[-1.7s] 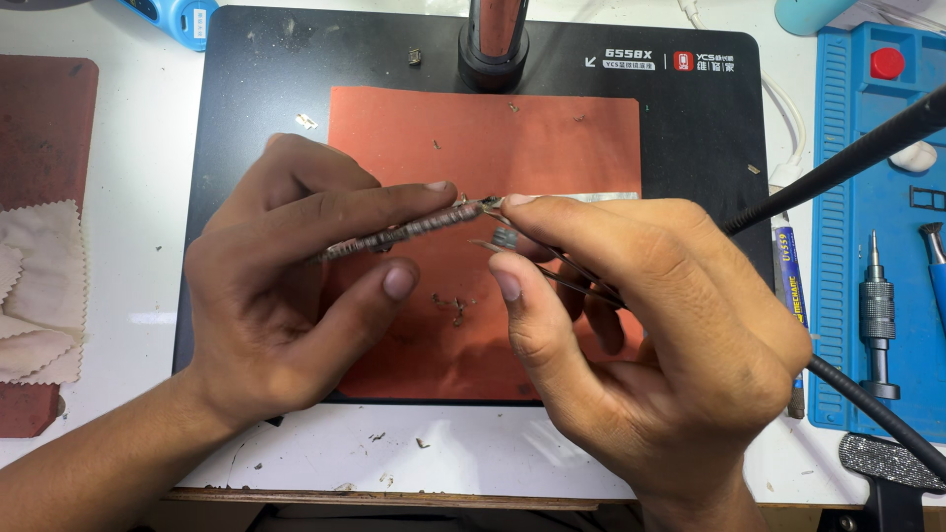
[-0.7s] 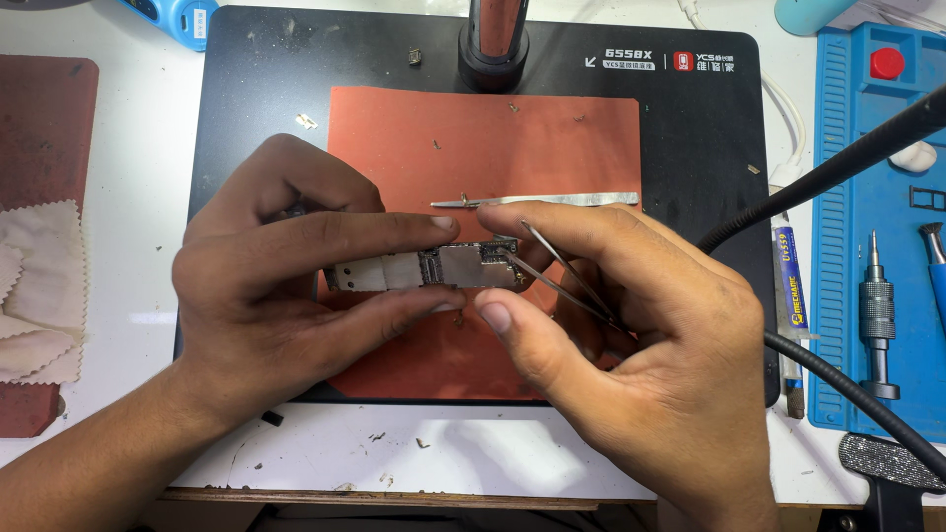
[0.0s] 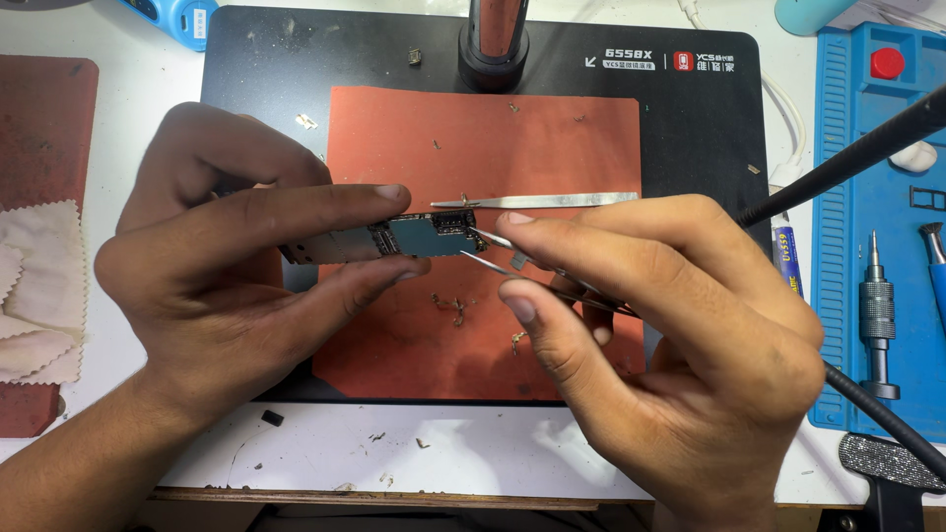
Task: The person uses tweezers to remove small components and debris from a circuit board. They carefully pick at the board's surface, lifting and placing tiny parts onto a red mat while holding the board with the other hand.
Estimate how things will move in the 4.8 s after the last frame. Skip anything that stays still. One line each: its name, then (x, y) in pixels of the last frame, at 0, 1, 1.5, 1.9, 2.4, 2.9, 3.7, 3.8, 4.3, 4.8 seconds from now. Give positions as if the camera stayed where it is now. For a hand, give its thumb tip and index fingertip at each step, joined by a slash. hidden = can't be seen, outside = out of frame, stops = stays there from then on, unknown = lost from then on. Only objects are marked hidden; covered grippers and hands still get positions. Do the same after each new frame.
phone circuit board: (381, 239) (381, 256) (414, 249) (422, 256) (428, 259) (428, 261) (431, 264) (431, 265) (440, 267) (441, 268)
curved metal tweezers: (550, 278) (532, 292) (526, 271) (531, 281) (518, 284) (496, 282) (491, 283) (491, 283) (533, 289) (478, 292)
notched silver shield cover: (429, 238) (436, 248) (456, 246) (465, 253) (464, 256) stops
left hand: (403, 267)/(373, 191) (400, 282)/(371, 222) (417, 255)/(418, 223) (433, 272)/(440, 242) (439, 281)/(442, 252) (439, 282)/(442, 256) stops
right hand: (510, 277)/(529, 213) (516, 293)/(538, 229) (516, 278)/(519, 229) (508, 293)/(506, 248) (508, 301)/(505, 258) (503, 307)/(496, 263) (501, 303)/(494, 268) (503, 303)/(491, 268) (490, 295)/(480, 264) (487, 306)/(491, 291)

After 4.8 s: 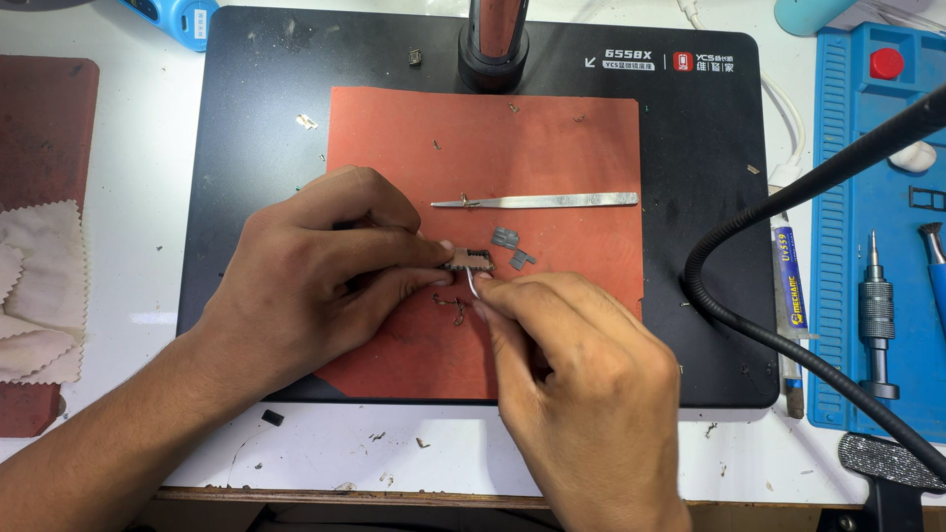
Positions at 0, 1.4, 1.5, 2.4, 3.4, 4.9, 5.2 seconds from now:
phone circuit board: (440, 266) (441, 267) (441, 268) (440, 268) (411, 272) (416, 245) (427, 263)
curved metal tweezers: (477, 290) (511, 297) (518, 297) (471, 288) (520, 278) (622, 325) (630, 359)
notched silver shield cover: (469, 260) (469, 261) (467, 261) (470, 261) (461, 269) (542, 285) (539, 280)
left hand: (437, 281)/(444, 260) (439, 282)/(442, 260) (437, 282)/(440, 261) (441, 283)/(434, 266) (433, 295)/(415, 271) (431, 272)/(415, 248) (439, 290)/(427, 261)
right hand: (486, 304)/(490, 289) (495, 302)/(498, 285) (495, 298)/(498, 282) (479, 304)/(488, 289) (486, 289)/(499, 255) (572, 302)/(580, 269) (593, 366)/(603, 292)

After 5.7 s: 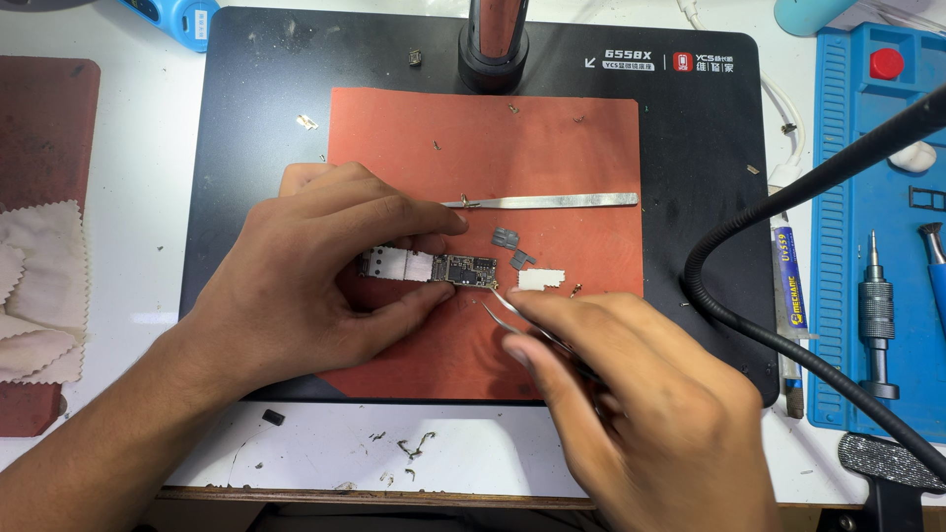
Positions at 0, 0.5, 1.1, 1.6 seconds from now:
curved metal tweezers: (540, 334) (506, 302) (509, 305) (500, 310)
left hand: (436, 291)/(457, 226) (441, 298)/(451, 239) (413, 298)/(446, 247) (416, 298)/(446, 257)
right hand: (522, 344)/(527, 284) (513, 329)/(516, 288) (536, 330)/(528, 296) (523, 333)/(523, 304)

